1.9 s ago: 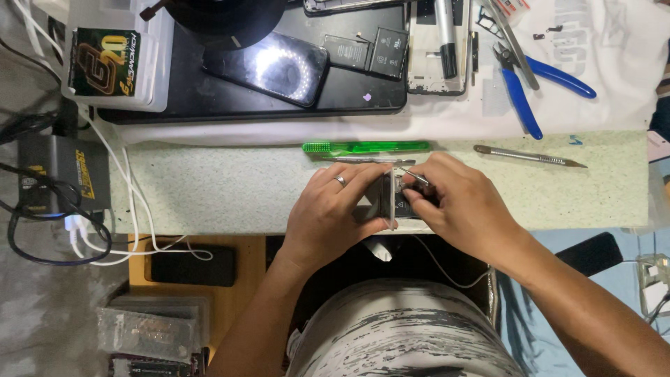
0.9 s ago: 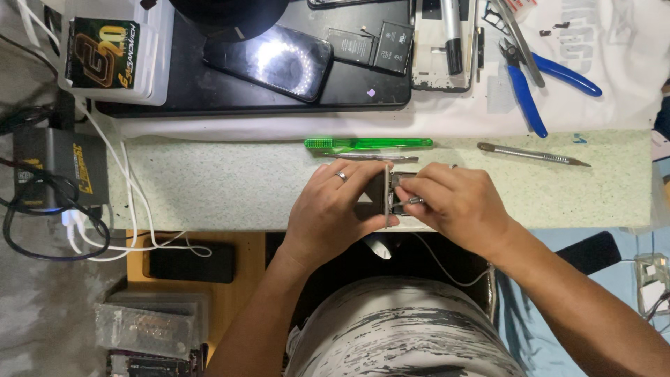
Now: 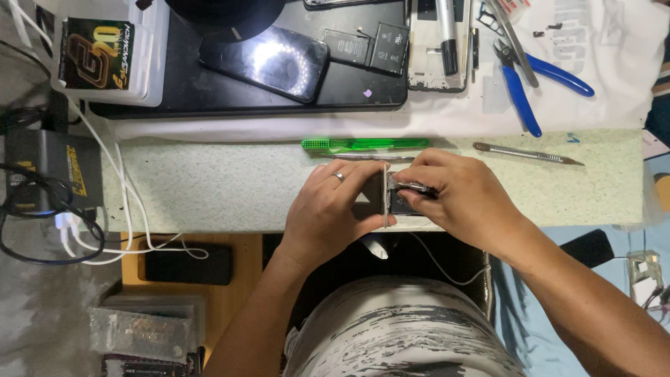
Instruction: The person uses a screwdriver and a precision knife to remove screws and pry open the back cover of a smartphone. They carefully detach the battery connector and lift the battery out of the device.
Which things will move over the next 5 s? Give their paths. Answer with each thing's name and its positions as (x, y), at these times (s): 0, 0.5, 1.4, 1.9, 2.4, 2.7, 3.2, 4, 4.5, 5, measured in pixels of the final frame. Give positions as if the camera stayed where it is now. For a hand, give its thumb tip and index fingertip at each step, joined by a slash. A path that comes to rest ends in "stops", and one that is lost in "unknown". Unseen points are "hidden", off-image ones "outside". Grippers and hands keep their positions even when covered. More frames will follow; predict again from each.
red-capped precision screwdriver: (417, 187) (445, 166) (445, 141) (430, 164) stops
metal precision knife: (528, 154) (528, 154) (528, 154) (528, 154) (509, 154) (534, 169) (471, 224) (453, 234) (440, 232) (443, 231)
opened smartphone with hinged screen: (398, 197) (407, 196) (418, 196) stops
right hand: (404, 196)/(398, 177) (435, 189)/(427, 154) (455, 155)/(452, 139) (490, 157)/(489, 144) (519, 172)/(521, 154) (533, 181)/(539, 162) (468, 228)/(471, 219) (452, 239)/(459, 229) (442, 246)/(449, 234) (445, 242)/(449, 229)

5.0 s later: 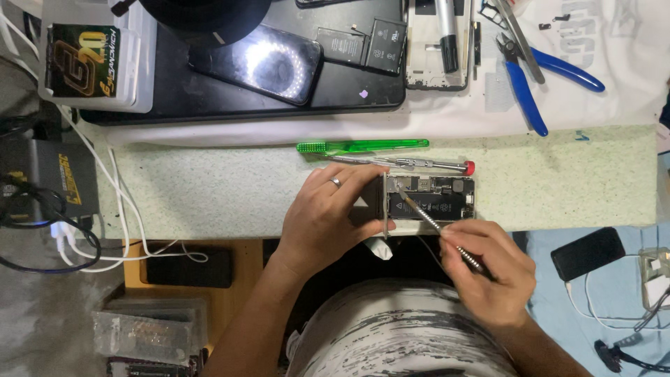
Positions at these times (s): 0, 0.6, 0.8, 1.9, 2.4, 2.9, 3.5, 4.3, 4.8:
metal precision knife: (442, 232) (432, 217) (432, 217) (427, 214) (419, 213) (410, 217) (416, 210) stops
right hand: (444, 243)/(448, 231) (445, 236)/(443, 215) (442, 233)/(440, 212) (446, 229)/(444, 210) (441, 233)/(434, 212) (437, 241)/(424, 219) (446, 235)/(432, 211) (468, 251)/(427, 210) (463, 245)/(426, 204)

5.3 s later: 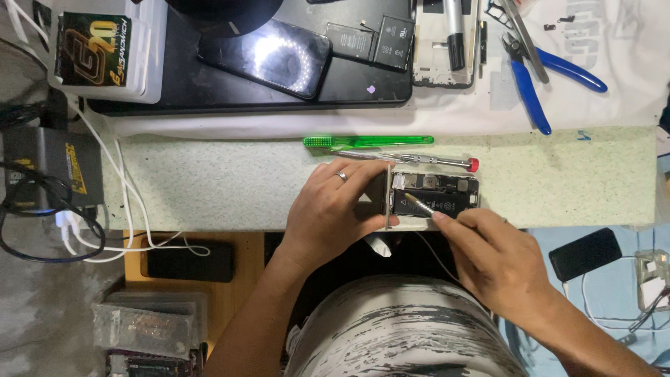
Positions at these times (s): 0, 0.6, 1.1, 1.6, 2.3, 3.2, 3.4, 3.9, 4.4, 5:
red-capped precision screwdriver: (433, 160) (433, 160) (435, 159) (457, 185) (445, 181) (432, 180) (405, 184) hidden hidden hidden
metal precision knife: (428, 210) (497, 163) (484, 156) (465, 146) stops
opened smartphone with hinged screen: (423, 195) (426, 197) (423, 195) (424, 198) (420, 198) (413, 197) (402, 197) (400, 197) stops
right hand: (454, 240)/(441, 213) (500, 176)/(504, 165) (459, 169)/(462, 157) (477, 192)/(480, 179) (460, 180)/(457, 164) (432, 186)/(436, 171) (411, 194)/(423, 177) (409, 194)/(423, 177) (409, 198)/(406, 178) (402, 193)/(415, 169)

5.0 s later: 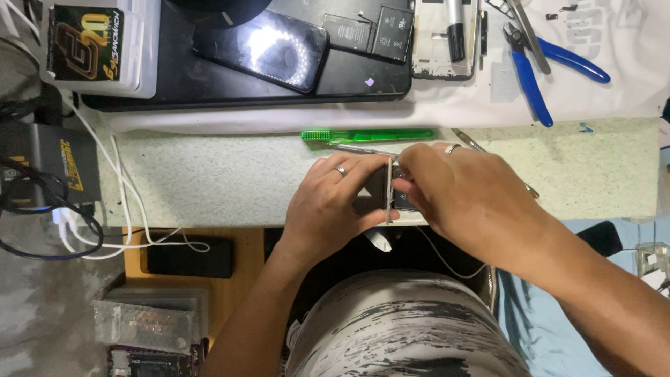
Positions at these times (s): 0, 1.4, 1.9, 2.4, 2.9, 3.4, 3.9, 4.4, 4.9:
red-capped precision screwdriver: hidden (429, 183) (442, 185) (453, 193) (454, 193) (452, 188) (451, 185) (452, 189) (436, 192)
opened smartphone with hinged screen: (394, 192) (403, 192) (411, 192) (412, 192) (413, 192) (413, 192) (414, 192) (413, 192) (408, 192)
right hand: (401, 187)/(413, 162) (417, 193)/(417, 173) (435, 191)/(462, 177) (447, 198)/(476, 190) (443, 195)/(474, 189) (445, 189)/(475, 184) (444, 186)/(475, 180) (445, 192)/(475, 185) (431, 198)/(454, 194)

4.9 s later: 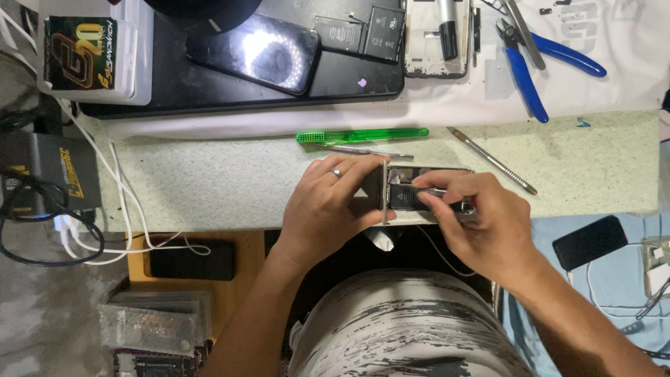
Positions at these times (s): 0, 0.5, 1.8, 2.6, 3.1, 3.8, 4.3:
red-capped precision screwdriver: (431, 191) (398, 185) (422, 181) (446, 172) (414, 179) (406, 163) (404, 164)
opened smartphone with hinged screen: (404, 192) (394, 192) (399, 191) (412, 191) (395, 192) stops
right hand: (427, 197)/(450, 192) (403, 195)/(413, 175) (411, 192)/(423, 173) (442, 178)/(463, 163) (410, 193)/(411, 175) (399, 178)/(401, 165) (397, 174)/(398, 163)

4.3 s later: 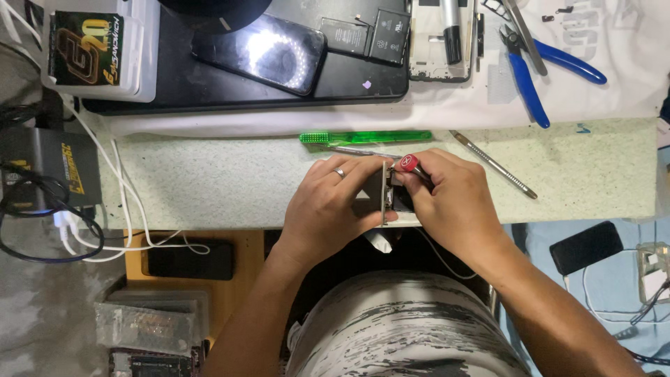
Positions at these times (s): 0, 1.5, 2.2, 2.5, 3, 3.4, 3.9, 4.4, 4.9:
red-capped precision screwdriver: (409, 165) (441, 174) (457, 185) (412, 182) (429, 176) (427, 177) (426, 195) (428, 205) (452, 200)
opened smartphone with hinged screen: (395, 193) (402, 192) (408, 193) (392, 194) (397, 193) (398, 193) (396, 193) (399, 191) (406, 192)
right hand: (402, 175)/(403, 165) (425, 187)/(427, 171) (443, 194)/(444, 178) (402, 195)/(399, 167) (413, 189)/(410, 173) (416, 189)/(411, 182) (424, 207)/(418, 195) (427, 212)/(419, 205) (441, 202)/(443, 193)

